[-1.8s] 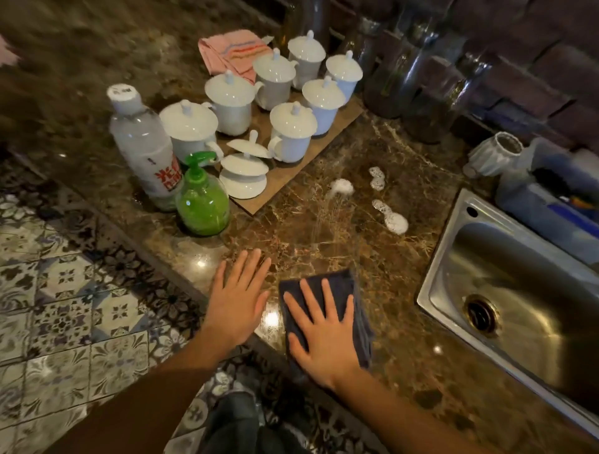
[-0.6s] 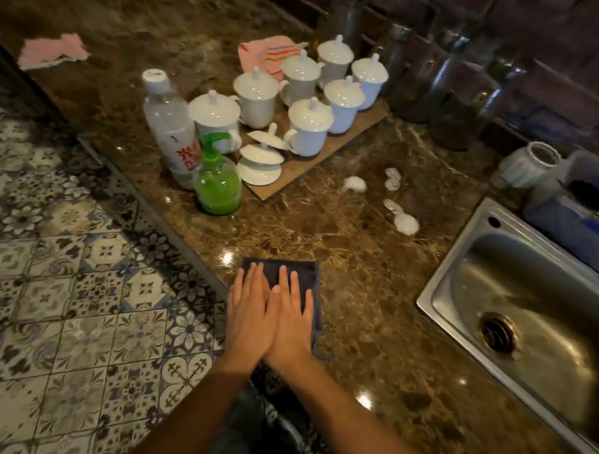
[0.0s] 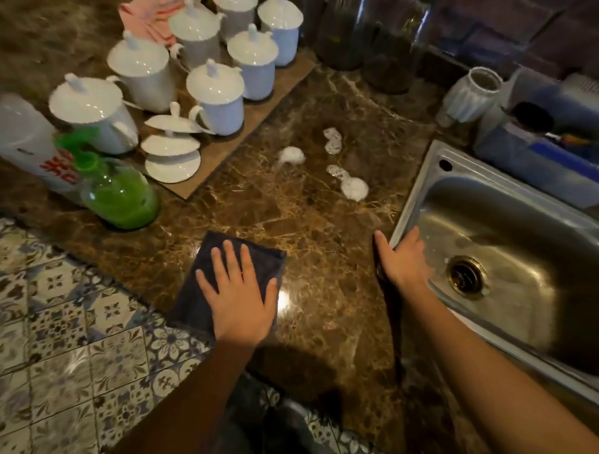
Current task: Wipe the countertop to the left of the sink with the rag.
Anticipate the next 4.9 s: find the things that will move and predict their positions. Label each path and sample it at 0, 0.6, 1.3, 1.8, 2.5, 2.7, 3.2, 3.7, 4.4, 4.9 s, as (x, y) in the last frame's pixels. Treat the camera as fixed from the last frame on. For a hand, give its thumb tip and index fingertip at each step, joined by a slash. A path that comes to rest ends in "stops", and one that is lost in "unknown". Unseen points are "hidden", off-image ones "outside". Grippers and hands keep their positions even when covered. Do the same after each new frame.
dark gray folded rag: (228, 286) (257, 181) (243, 251) (249, 224) (269, 178) (256, 231) (252, 233) (292, 134) (250, 228) (274, 156)
left hand: (272, 280)/(241, 255) (294, 186)/(274, 162) (278, 259)/(265, 238) (286, 216)/(265, 193) (300, 177)/(289, 151) (287, 228)/(274, 207) (284, 222)/(267, 203) (320, 131)/(321, 109) (278, 234)/(282, 211) (302, 153)/(297, 131)
right hand: (379, 230)/(413, 228) (397, 222)/(419, 225) (390, 216)/(420, 218) (391, 219)/(420, 220) (395, 220)/(419, 218) (394, 220)/(418, 219) (400, 206)/(418, 216) (403, 207)/(421, 213) (403, 205)/(415, 215) (402, 206)/(420, 212)

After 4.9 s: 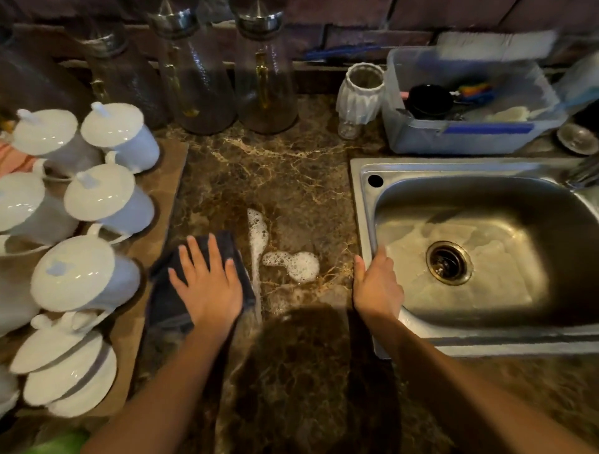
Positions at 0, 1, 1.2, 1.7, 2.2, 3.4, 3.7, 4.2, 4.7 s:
dark gray folded rag: (199, 283) (227, 303) (228, 358) (214, 239) (261, 191) (240, 217) (286, 180) (275, 290) (249, 336)
left hand: (227, 260)/(209, 237) (256, 312)/(267, 283) (262, 353)/(262, 320) (242, 224)/(230, 199) (285, 194)/(291, 168) (266, 205)/(256, 182) (312, 181)/(314, 157) (297, 306)/(311, 272) (280, 328)/(271, 296)

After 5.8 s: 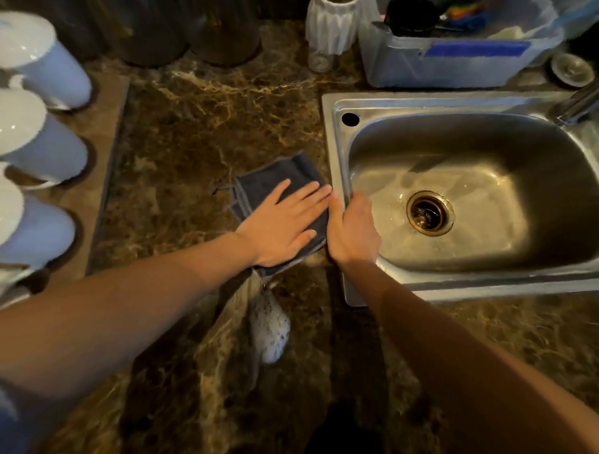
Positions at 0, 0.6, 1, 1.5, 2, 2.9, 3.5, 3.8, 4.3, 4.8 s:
dark gray folded rag: (281, 212) (283, 262) (269, 168) (253, 193) (277, 309) (271, 299) (268, 337) (270, 320) (252, 237) (303, 320)
left hand: (315, 230)/(328, 194) (176, 265)/(164, 232) (177, 270)/(166, 237) (177, 269)/(168, 236) (183, 346)/(173, 308) (187, 370)/(172, 329) (184, 371)/(172, 328) (187, 369)/(173, 329) (186, 369)/(173, 329) (178, 373)/(158, 335)
right hand: (336, 192)/(348, 192) (254, 268)/(241, 227) (243, 165)/(234, 133) (224, 197)/(218, 160) (252, 304)/(251, 254) (296, 309)/(283, 300) (281, 417)/(279, 394) (219, 358)/(222, 298) (213, 265)/(203, 227) (281, 364)/(255, 321)

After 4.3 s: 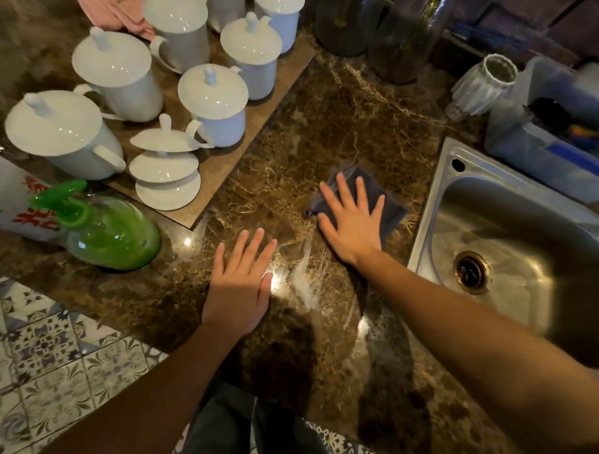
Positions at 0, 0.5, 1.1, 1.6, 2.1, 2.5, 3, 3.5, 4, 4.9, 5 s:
dark gray folded rag: (356, 208) (368, 283) (326, 182) (374, 197) (330, 131) (313, 273) (345, 185) (316, 240) (400, 162) (352, 257) (362, 219)
left hand: (265, 272)/(269, 240) (262, 271)/(258, 238) (262, 267)/(260, 237) (275, 216)/(274, 191) (273, 209)/(269, 185) (275, 219)/(276, 195) (243, 272)/(238, 247) (254, 279)/(241, 247) (247, 278)/(246, 244) stops
right hand: (318, 212)/(322, 183) (336, 305)/(328, 267) (293, 196)/(294, 165) (343, 208)/(343, 176) (298, 131)/(307, 106) (282, 302)/(272, 259) (310, 179)/(319, 152) (280, 264)/(278, 224) (368, 156)/(372, 134) (336, 274)/(321, 242) (346, 221)/(337, 196)

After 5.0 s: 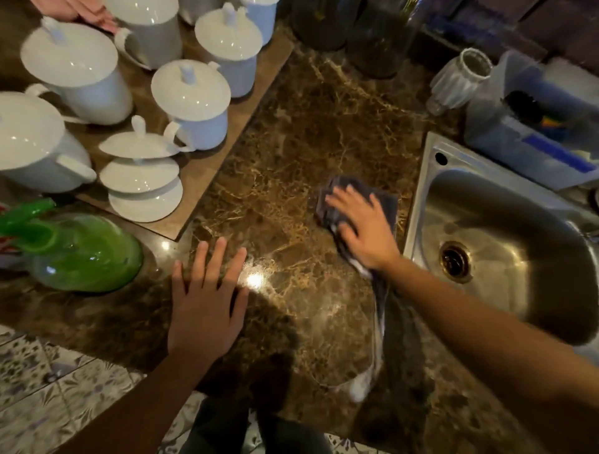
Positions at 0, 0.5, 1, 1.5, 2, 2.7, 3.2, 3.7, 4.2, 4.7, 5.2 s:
dark gray folded rag: (356, 218) (324, 262) (325, 209) (367, 188) (331, 312) (322, 328) (333, 337) (356, 352) (287, 276) (348, 342) (344, 206)
left hand: (243, 289)/(237, 253) (244, 287)/(238, 251) (243, 287)/(236, 251) (244, 286)/(236, 250) (244, 286)/(238, 250) (374, 350)/(348, 321) (345, 324)/(364, 325) (396, 358)/(368, 318) (325, 277)/(298, 239) (384, 347)/(359, 306) (376, 218)/(368, 183)
right hand: (340, 221)/(328, 195) (298, 298)/(285, 251) (302, 235)/(288, 199) (334, 182)/(348, 154) (289, 324)/(300, 279) (442, 340)/(445, 315) (443, 345)/(440, 316) (443, 336)/(447, 311) (430, 287)/(431, 268) (432, 288)/(432, 270) (430, 281)/(425, 270)

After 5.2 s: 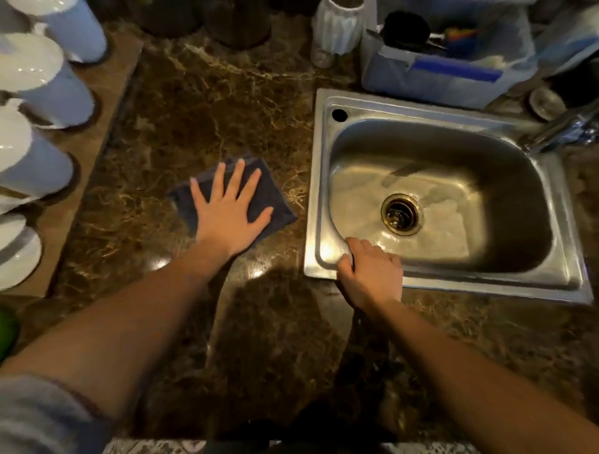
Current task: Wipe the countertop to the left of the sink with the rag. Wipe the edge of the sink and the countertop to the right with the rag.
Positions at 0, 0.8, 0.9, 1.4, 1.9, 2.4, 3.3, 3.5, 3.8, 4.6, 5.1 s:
dark gray folded rag: (232, 202) (207, 290) (192, 265) (185, 110) (206, 196) (267, 324) (277, 361) (197, 365) (107, 340) (240, 362) (409, 373)
left hand: (269, 205)/(255, 169) (244, 307)/(242, 265) (229, 283)/(226, 240) (220, 112)/(209, 81) (242, 203)/(230, 168) (309, 316)/(279, 285) (313, 352)/(279, 316) (238, 348)/(199, 318) (148, 319)/(111, 289) (281, 353)/(248, 316) (447, 400)/(437, 359)
right hand: (345, 252)/(346, 240) (307, 208)/(333, 182) (292, 187)/(319, 163) (298, 174)/(319, 150) (301, 175)/(321, 151) (370, 273)/(363, 238) (346, 283)/(341, 239) (295, 273)/(292, 228) (280, 263)/(282, 220) (294, 256)/(292, 225) (427, 331)/(409, 292)

